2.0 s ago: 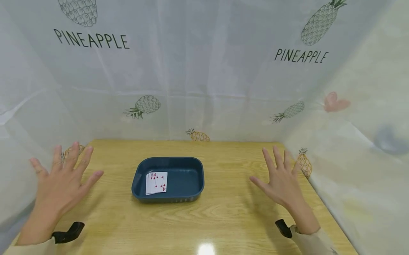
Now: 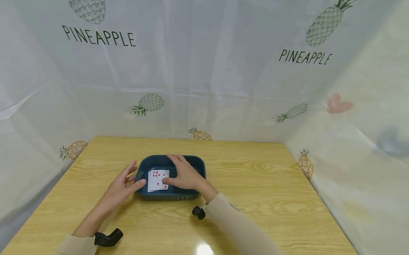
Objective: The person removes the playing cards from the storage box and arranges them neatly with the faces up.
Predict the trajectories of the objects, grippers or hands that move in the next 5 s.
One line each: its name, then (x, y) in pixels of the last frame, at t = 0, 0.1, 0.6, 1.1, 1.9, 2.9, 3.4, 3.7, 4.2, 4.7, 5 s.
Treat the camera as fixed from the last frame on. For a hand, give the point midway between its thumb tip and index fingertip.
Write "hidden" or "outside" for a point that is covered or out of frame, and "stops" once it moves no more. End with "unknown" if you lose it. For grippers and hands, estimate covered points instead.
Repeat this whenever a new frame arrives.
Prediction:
four of diamonds playing card: (160, 179) (160, 179) (160, 179) (160, 179) (162, 180) (166, 175) (179, 166) (200, 161) (219, 163) (219, 169) (219, 170)
right hand: (163, 169) (162, 170) (159, 177) (159, 182) (162, 183) (166, 177) (180, 168) (201, 163) (221, 165) (220, 171) (220, 172)

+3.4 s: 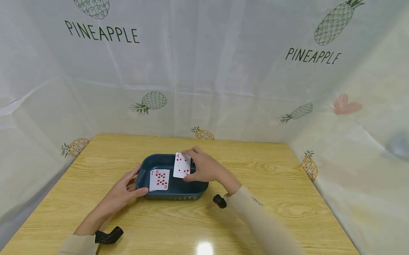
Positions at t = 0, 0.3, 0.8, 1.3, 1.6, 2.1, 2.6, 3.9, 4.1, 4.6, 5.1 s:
four of diamonds playing card: (182, 166) (203, 161) (222, 163) (222, 169) stops
right hand: (182, 167) (204, 163) (224, 165) (223, 171) (223, 173) (222, 173) (222, 173) (182, 163) (167, 170) (158, 180) (160, 181)

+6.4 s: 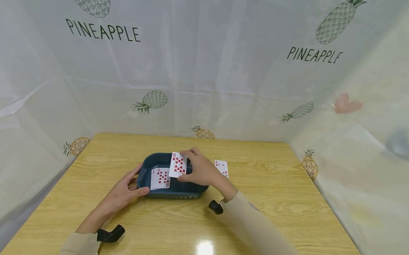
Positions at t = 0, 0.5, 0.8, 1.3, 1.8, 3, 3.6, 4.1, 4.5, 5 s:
ten of hearts playing card: (178, 165) (220, 158) (233, 165) (237, 169) stops
right hand: (178, 167) (221, 160) (235, 166) (239, 171) (239, 173) (237, 173) (234, 165) (193, 160) (170, 167) (161, 175)

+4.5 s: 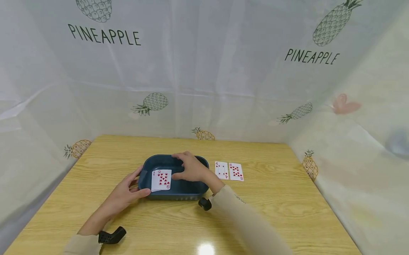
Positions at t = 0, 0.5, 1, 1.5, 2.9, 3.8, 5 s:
nine of hearts playing card: (164, 179) (164, 179) (163, 179) (164, 179) (216, 159) (252, 171) (251, 173)
right hand: (171, 168) (162, 177) (160, 181) (161, 182) (216, 161) (253, 173) (252, 176)

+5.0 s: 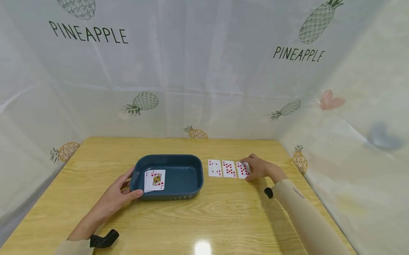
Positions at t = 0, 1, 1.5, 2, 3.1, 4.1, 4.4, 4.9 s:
jack of hearts playing card: (157, 180) (157, 180) (157, 180) (157, 180) (158, 180) (165, 173) (181, 165) (215, 158)
right hand: (245, 172) (244, 170) (205, 159) (161, 171) (157, 182) (166, 175) (182, 167) (217, 161)

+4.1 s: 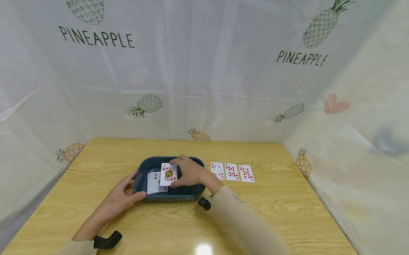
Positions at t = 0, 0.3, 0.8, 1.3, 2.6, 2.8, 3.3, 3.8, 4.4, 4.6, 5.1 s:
jack of hearts playing card: (169, 174) (184, 167) (218, 160) (252, 167) (261, 174) stops
right hand: (169, 176) (185, 169) (220, 163) (254, 169) (265, 177) (265, 177) (266, 178) (259, 171) (200, 164) (180, 170) (160, 181)

